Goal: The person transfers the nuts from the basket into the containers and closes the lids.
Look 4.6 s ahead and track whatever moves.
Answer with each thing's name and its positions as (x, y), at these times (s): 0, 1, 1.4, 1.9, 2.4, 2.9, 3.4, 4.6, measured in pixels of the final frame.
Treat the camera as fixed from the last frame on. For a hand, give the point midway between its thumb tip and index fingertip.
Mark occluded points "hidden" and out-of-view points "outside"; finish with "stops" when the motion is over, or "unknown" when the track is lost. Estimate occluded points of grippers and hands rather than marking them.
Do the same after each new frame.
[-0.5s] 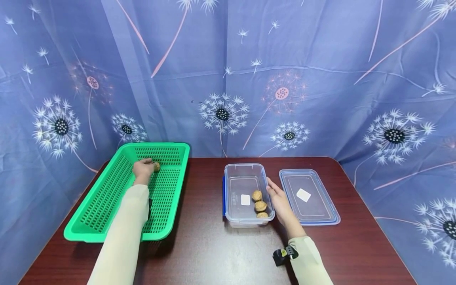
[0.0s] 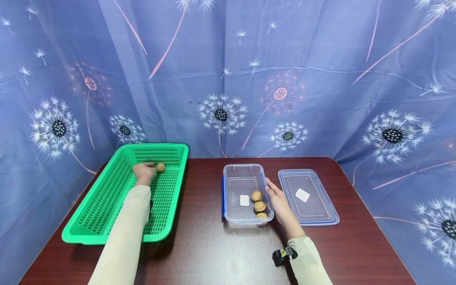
walnut: (160, 167) (159, 163) (158, 158) (160, 151) (167, 144) (182, 136) (203, 133) (246, 166)
left hand: (157, 166) (159, 162) (159, 158) (160, 151) (167, 143) (183, 135) (205, 132) (249, 165)

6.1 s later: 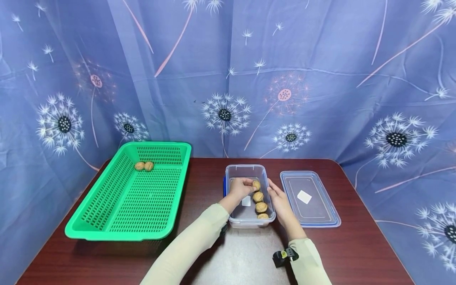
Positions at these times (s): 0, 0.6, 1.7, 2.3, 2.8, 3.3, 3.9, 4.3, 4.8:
left hand: (257, 185) (254, 171) (200, 129) (165, 134) (149, 146) (147, 157) (148, 165) stops

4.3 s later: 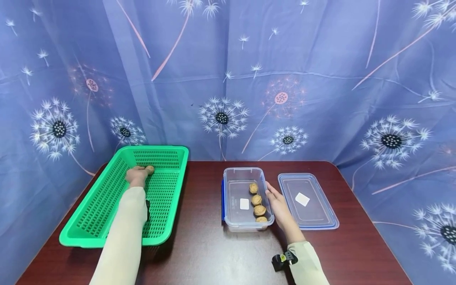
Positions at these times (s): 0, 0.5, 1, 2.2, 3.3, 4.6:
walnut: (150, 169) (149, 170) (148, 163) (171, 139) (223, 144) (254, 188)
left hand: (149, 168) (147, 168) (146, 162) (170, 138) (222, 143) (255, 187)

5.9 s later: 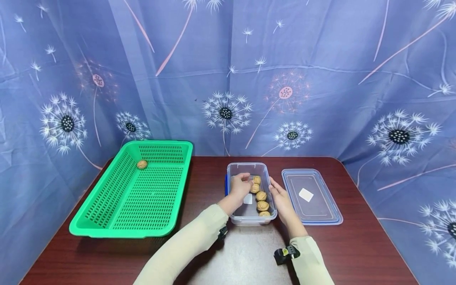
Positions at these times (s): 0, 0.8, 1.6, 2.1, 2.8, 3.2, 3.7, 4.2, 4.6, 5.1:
left hand: (254, 178) (232, 137) (178, 124) (153, 135) (138, 153) (141, 159) (145, 162) stops

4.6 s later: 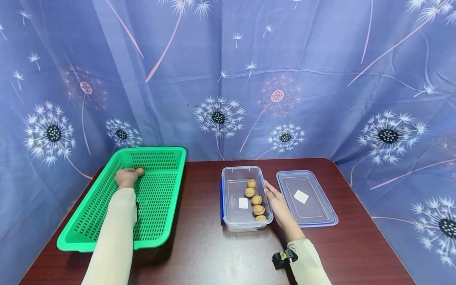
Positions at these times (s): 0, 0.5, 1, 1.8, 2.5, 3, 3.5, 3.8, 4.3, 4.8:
walnut: (140, 172) (140, 171) (137, 166) (143, 152) (164, 137) (193, 131) (223, 145) (234, 158) (245, 181) (248, 193)
left hand: (140, 169) (140, 170) (136, 166) (144, 150) (163, 136) (194, 130) (223, 145) (235, 158) (248, 181) (251, 194)

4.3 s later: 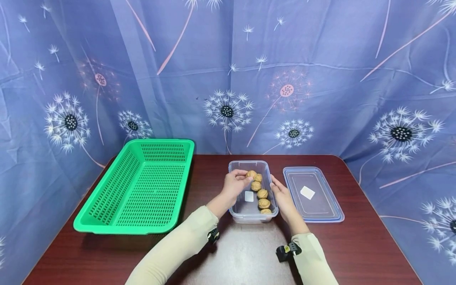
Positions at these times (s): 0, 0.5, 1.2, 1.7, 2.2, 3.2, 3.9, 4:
walnut: (252, 175) (254, 188) (252, 193) (251, 196) stops
left hand: (254, 176) (257, 189) (253, 190) (258, 183) (279, 183) (299, 203) (303, 203) (303, 203)
right hand: (273, 180) (273, 180) (273, 180) (276, 180) (297, 176) (337, 191) stops

